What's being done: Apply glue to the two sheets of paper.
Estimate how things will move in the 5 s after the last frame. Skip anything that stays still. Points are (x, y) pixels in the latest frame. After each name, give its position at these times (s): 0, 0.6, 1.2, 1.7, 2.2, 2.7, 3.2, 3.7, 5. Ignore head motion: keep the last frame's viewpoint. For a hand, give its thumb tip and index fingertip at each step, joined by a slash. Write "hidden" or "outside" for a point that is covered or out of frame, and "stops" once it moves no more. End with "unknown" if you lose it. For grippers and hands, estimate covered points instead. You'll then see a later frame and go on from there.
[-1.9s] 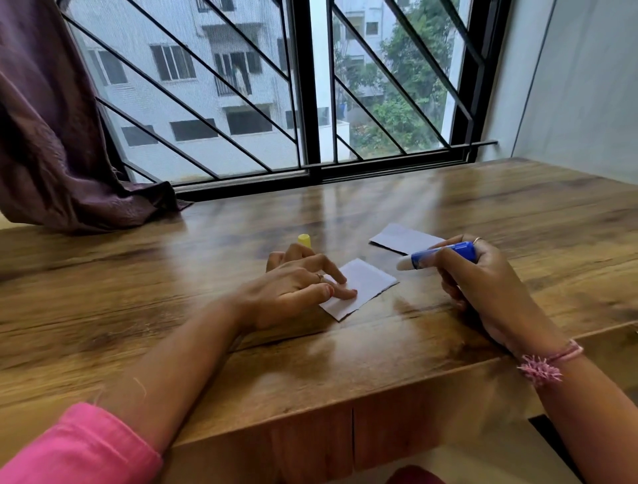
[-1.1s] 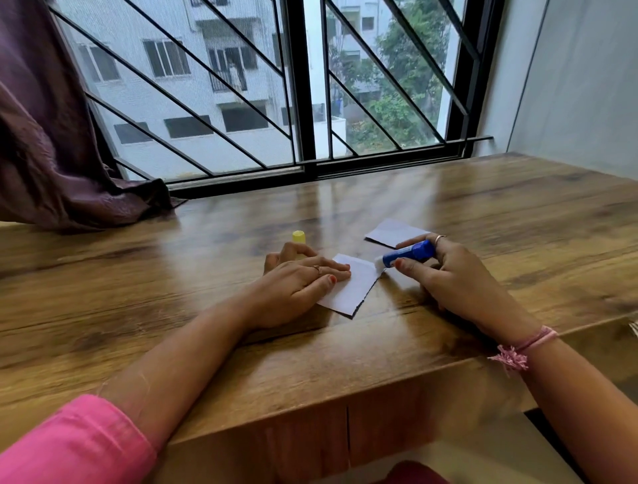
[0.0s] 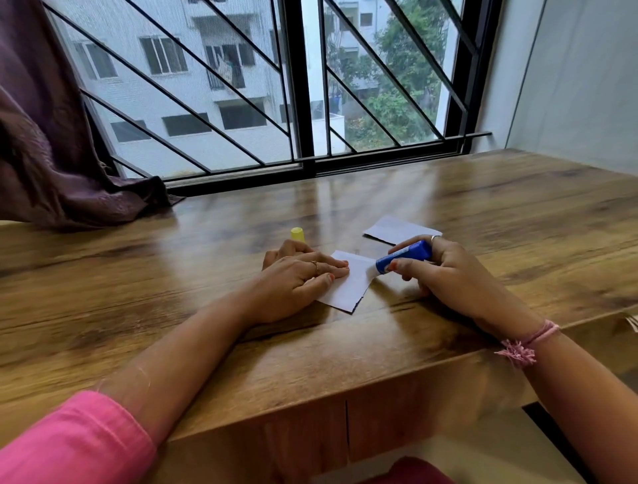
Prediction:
blue glue stick: (402, 257) (391, 271) (387, 275) (382, 281) (382, 281) (387, 274) (391, 269) (399, 252) (343, 208)
left hand: (330, 273)/(348, 271) (336, 274)/(349, 268) (338, 276)/(348, 268) (339, 275)/(349, 269) (338, 275)/(349, 268) (338, 275)/(349, 268) (339, 275)/(351, 268) (339, 275)/(350, 268) (316, 235)/(317, 218)
right hand: (391, 260)/(389, 255) (383, 276)/(377, 268) (378, 282)/(374, 273) (377, 289)/(370, 280) (379, 290)/(371, 280) (378, 281)/(375, 272) (383, 276)/(377, 267) (399, 258)/(390, 248) (354, 218)/(340, 218)

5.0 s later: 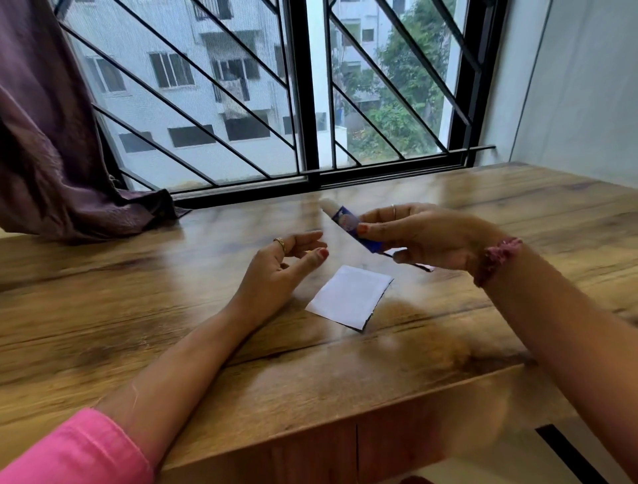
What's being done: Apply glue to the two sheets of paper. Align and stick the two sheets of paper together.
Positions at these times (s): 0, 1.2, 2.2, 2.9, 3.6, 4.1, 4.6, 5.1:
blue glue stick: (353, 226) (273, 241) stops
white paper sheet: (350, 296) (350, 296) (350, 296) (350, 296) (361, 295) (368, 300) (355, 302) (355, 302)
white paper sheet: (411, 261) (411, 261) (411, 261) (409, 247) (414, 246) (410, 219) (389, 218) (352, 263)
left hand: (324, 251)/(325, 233) (280, 241)/(272, 237) (280, 240)/(254, 229) (337, 273)/(347, 254) (361, 290)/(358, 275) (352, 294)/(374, 285) (313, 272)/(318, 261) (314, 297)/(315, 288)
right hand: (364, 235)/(349, 234) (360, 224)/(355, 225) (385, 221)/(383, 222) (399, 255)/(429, 240) (407, 260)/(415, 244) (404, 213)/(406, 207) (387, 218)/(391, 215) (373, 270)/(368, 268)

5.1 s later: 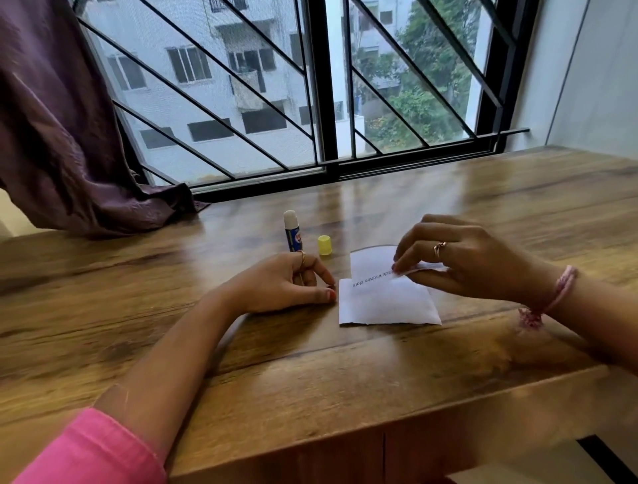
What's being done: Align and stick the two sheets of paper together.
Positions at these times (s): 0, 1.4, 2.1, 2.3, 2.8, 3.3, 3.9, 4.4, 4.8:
white paper sheet: (389, 265) (380, 251) (392, 258) (395, 269) (385, 286) (386, 287) (384, 291) stops
left hand: (336, 294)/(337, 284) (335, 260)/(337, 231) (326, 270)/(325, 253) (322, 295)/(315, 288) (329, 299)/(321, 288) (329, 299)/(321, 287) (332, 301)/(324, 286) (333, 301)/(325, 285) (334, 301)/(326, 281)
right hand: (400, 266)/(394, 264) (389, 247)/(369, 240) (401, 253)/(380, 245) (405, 261)/(385, 255) (389, 271)/(371, 264) (388, 272)/(371, 265) (385, 275)/(369, 266) stops

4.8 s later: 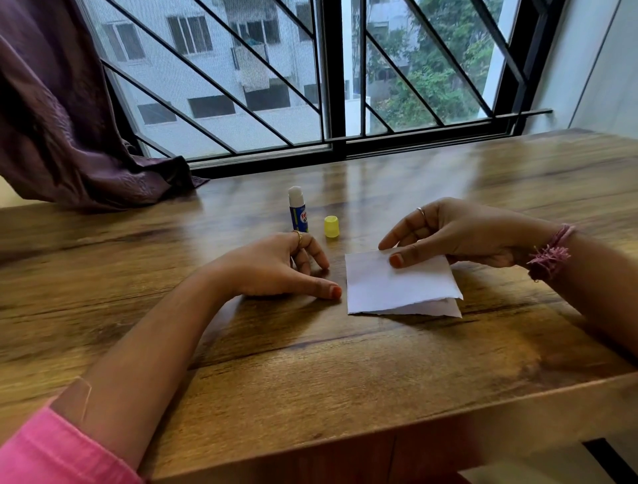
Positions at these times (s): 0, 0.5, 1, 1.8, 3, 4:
left hand: (343, 288)/(333, 266) (351, 291)/(335, 259) (359, 297)/(336, 256) stops
right hand: (398, 263)/(381, 251) (398, 264)/(380, 251) (398, 264)/(380, 252) (396, 265)/(379, 252) (405, 265)/(384, 246) (420, 260)/(408, 247)

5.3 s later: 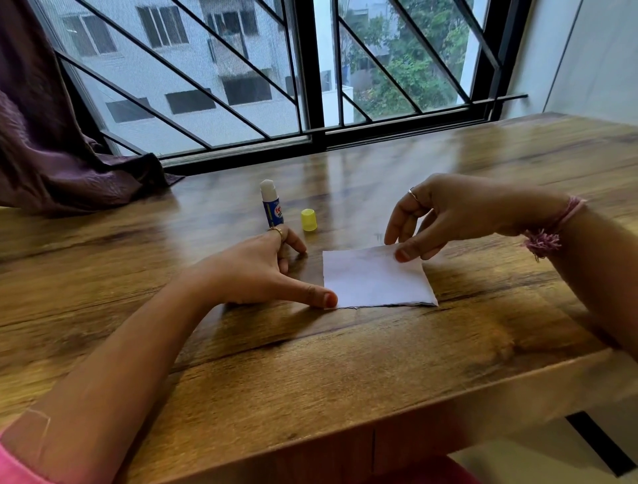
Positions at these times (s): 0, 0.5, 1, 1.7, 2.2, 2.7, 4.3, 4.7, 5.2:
white paper sheet: (377, 276) (377, 277) (391, 277) (395, 278) (388, 277) (388, 277) (382, 273) (381, 276) (374, 274)
left hand: (336, 292)/(315, 251) (336, 295)/(315, 248) (353, 280)/(402, 288) (383, 310)/(414, 296) (393, 324)/(426, 297) (399, 333)/(429, 297) (401, 332)/(435, 297) (398, 328)/(445, 287) (375, 307)/(418, 296)
right hand: (397, 258)/(386, 244) (398, 259)/(386, 244) (397, 259)/(386, 246) (397, 258)/(385, 246) (404, 260)/(390, 245) (401, 262)/(389, 247) outside/(336, 482) (442, 249)/(400, 252) (447, 246)/(410, 259)

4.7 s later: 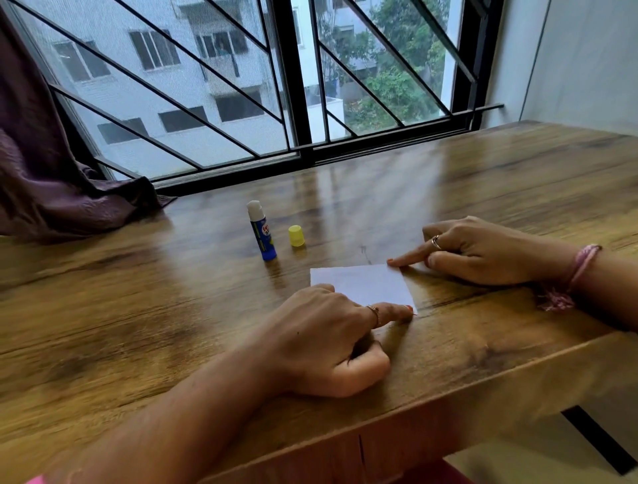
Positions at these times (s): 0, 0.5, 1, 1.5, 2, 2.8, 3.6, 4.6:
white paper sheet: (363, 287) (356, 286) (354, 278) (356, 269) (355, 265) (355, 266) (357, 268) (355, 277)
left hand: (378, 336)/(422, 295) (356, 318)/(398, 305) (353, 307)/(356, 298) (335, 287)/(343, 274) (375, 313)/(392, 280) (384, 322)/(394, 278) (370, 314)/(384, 292) (321, 297)/(332, 275)
right hand: (420, 259)/(382, 264) (423, 256)/(390, 270) (436, 267)/(400, 269) (413, 315)/(361, 302) (415, 276)/(377, 270) (411, 242)/(374, 251) (405, 221)/(378, 243) (440, 273)/(396, 262)

